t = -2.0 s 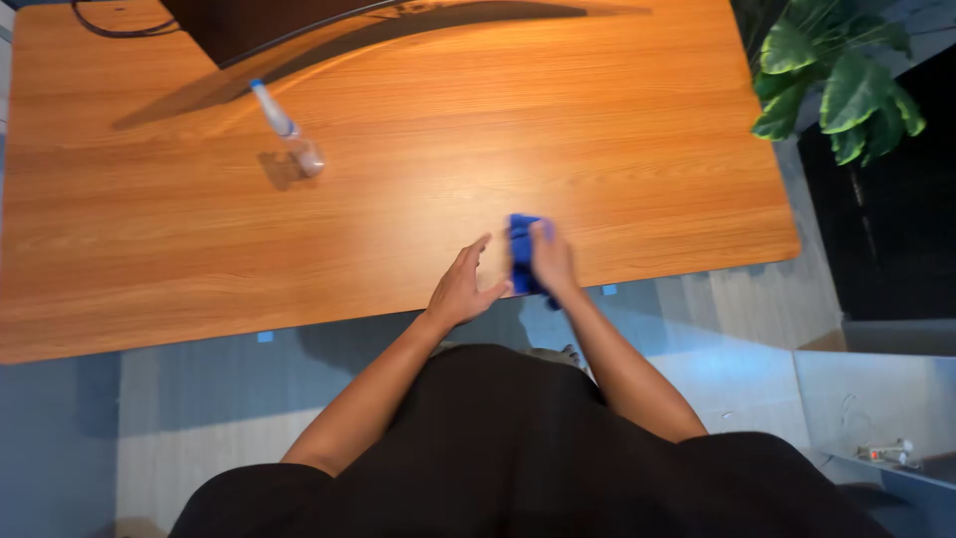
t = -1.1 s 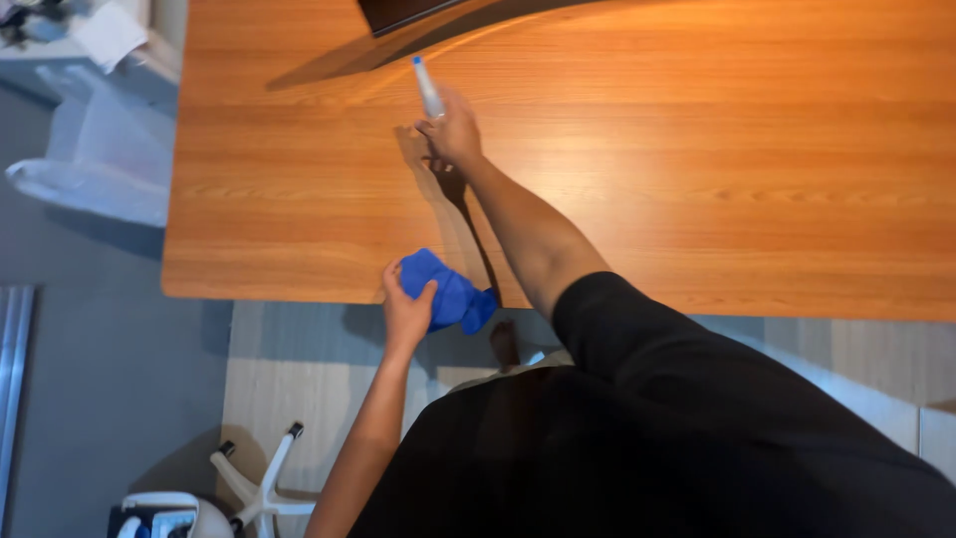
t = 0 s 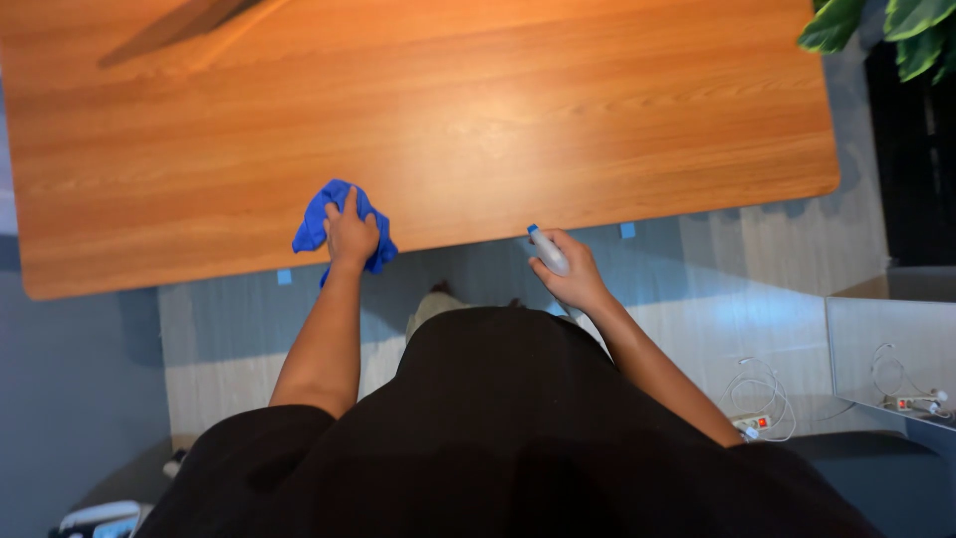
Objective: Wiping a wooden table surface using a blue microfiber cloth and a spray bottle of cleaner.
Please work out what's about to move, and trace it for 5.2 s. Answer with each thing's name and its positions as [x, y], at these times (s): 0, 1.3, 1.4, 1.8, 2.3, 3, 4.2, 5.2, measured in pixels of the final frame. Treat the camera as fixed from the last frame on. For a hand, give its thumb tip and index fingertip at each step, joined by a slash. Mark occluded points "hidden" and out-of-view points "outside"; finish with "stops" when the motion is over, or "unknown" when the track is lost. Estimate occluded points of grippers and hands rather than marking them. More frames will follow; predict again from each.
blue microfiber cloth: [342, 229] [343, 234] [342, 233] [344, 234] [346, 234] [347, 242] [349, 246] [335, 247]
clear spray bottle with blue nozzle: [556, 269] [490, 240] [477, 232] [453, 196] [452, 163] [473, 93] [340, 93] [241, 92]
left hand: [372, 219]/[353, 187] [367, 220]/[345, 195] [367, 220]/[345, 194] [369, 220]/[350, 195] [370, 223]/[352, 200] [371, 230]/[352, 206] [374, 233]/[353, 211] [347, 236]/[342, 212]
right hand: [532, 260]/[535, 241] [485, 216]/[487, 210] [480, 209]/[482, 198] [469, 175]/[472, 163] [460, 134]/[465, 124] [465, 69]/[467, 58] [319, 103]/[320, 46] [254, 132]/[271, 72]

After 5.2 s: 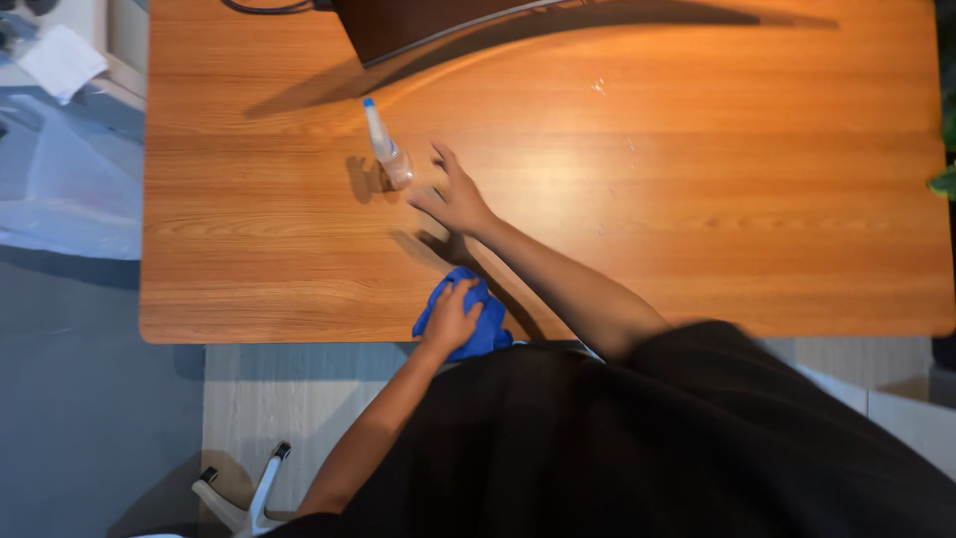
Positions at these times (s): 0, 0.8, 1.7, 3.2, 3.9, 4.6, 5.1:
blue microfiber cloth: [466, 315] [817, 303] [715, 305] [627, 314] [638, 308] [635, 284] [624, 284]
left hand: [480, 306]/[475, 280] [615, 298]/[618, 258] [541, 309]/[525, 274] [552, 243]/[542, 213] stops
right hand: [411, 200]/[436, 142] [830, 307]/[842, 300] [688, 337]/[705, 307] [603, 354]/[618, 321] [615, 337]/[634, 309] [608, 288]/[623, 261] [598, 275]/[605, 247]

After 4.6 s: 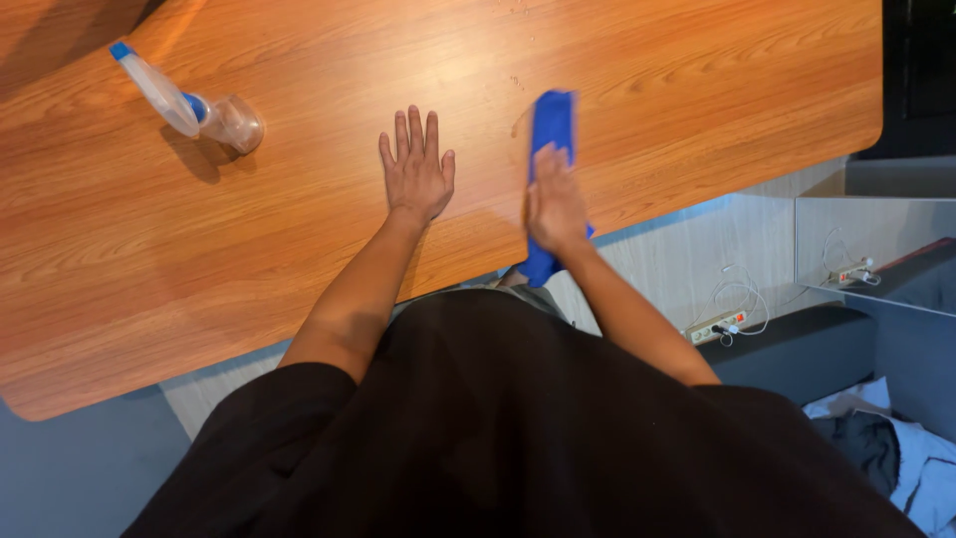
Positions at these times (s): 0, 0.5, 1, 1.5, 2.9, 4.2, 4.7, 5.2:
blue microfiber cloth: [553, 179] [541, 182] [539, 185] [541, 189] [551, 159] [585, 175] [556, 164] [535, 191]
right hand: [525, 192]/[536, 153] [510, 180]/[512, 142] [512, 177]/[511, 141] [510, 199]/[520, 160] [511, 121]/[505, 83] [555, 143]/[560, 103] [517, 108]/[516, 66] [488, 171]/[473, 132]

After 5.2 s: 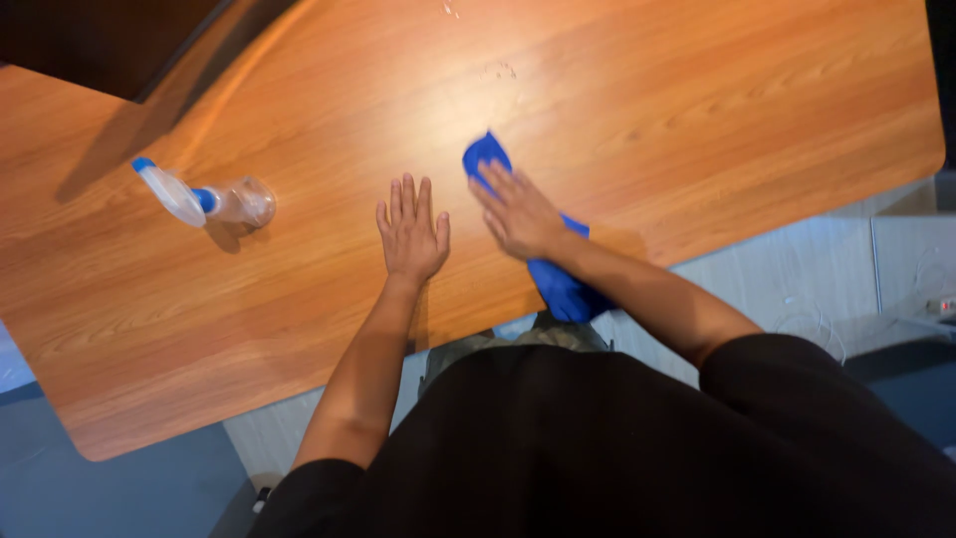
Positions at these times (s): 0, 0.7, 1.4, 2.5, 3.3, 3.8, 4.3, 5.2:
blue microfiber cloth: [535, 236] [533, 237] [526, 204] [504, 109] hidden hidden [474, 71] [511, 97]
left hand: [444, 214]/[422, 176] [435, 188]/[410, 158] [434, 180]/[406, 147] [435, 189]/[411, 156] [433, 183]/[409, 149] [429, 182]/[404, 150] stops
right hand: [487, 218]/[472, 180] [478, 211]/[463, 176] [462, 168]/[445, 131] [443, 34]/[427, 0] unknown

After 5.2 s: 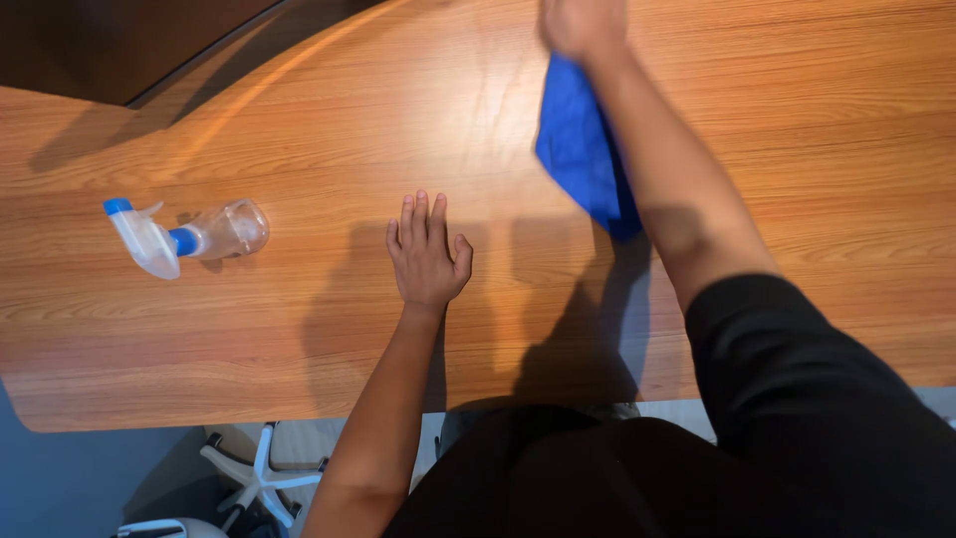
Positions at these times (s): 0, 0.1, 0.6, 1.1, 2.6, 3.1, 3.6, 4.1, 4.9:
blue microfiber cloth: [572, 161] [576, 164] [641, 201] [627, 277] [594, 288] [584, 135] [595, 154] [605, 173] [619, 232]
left hand: [457, 237]/[439, 197] [457, 238]/[439, 198] [458, 239]/[438, 198] [460, 237]/[441, 198] [457, 233]/[438, 193] [452, 232]/[433, 192] [452, 236]/[435, 196] [453, 231]/[435, 190] [459, 216]/[442, 171]

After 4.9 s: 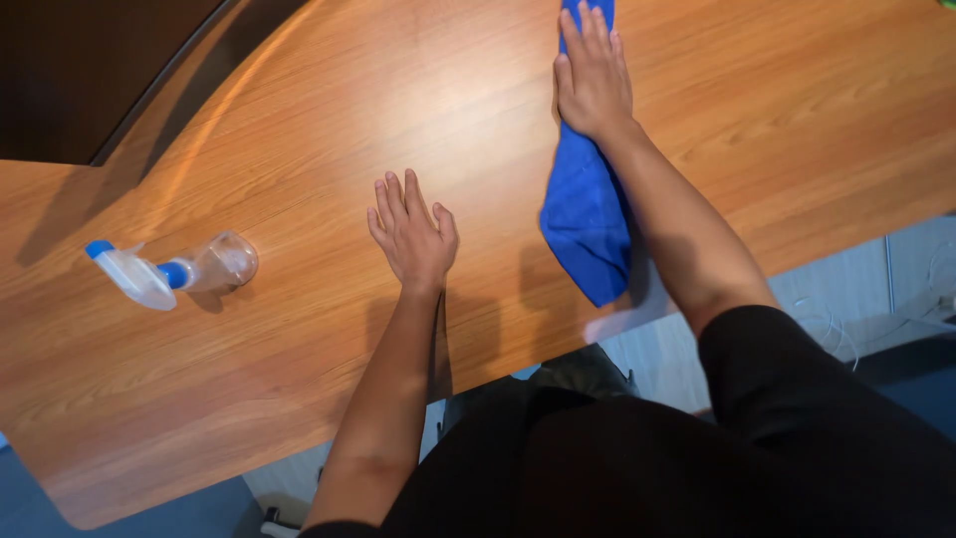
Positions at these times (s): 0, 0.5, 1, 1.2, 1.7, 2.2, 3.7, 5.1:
blue microfiber cloth: [587, 172] [538, 313] [547, 307] [565, 293] [571, 310] [734, 234] [790, 235] [664, 257]
left hand: [435, 205]/[406, 169] [440, 210]/[407, 176] [441, 206]/[411, 171] [447, 206]/[415, 172] [473, 247]/[451, 219] [496, 320]/[480, 303] [496, 273]/[480, 253] [477, 293]/[456, 281]
right hand: [553, 68]/[557, 23] [511, 295]/[499, 260] [526, 289]/[519, 259] [556, 303]/[550, 270] [564, 336]/[548, 303] [738, 207]/[757, 170] [790, 232]/[793, 198] [645, 183]/[648, 142]

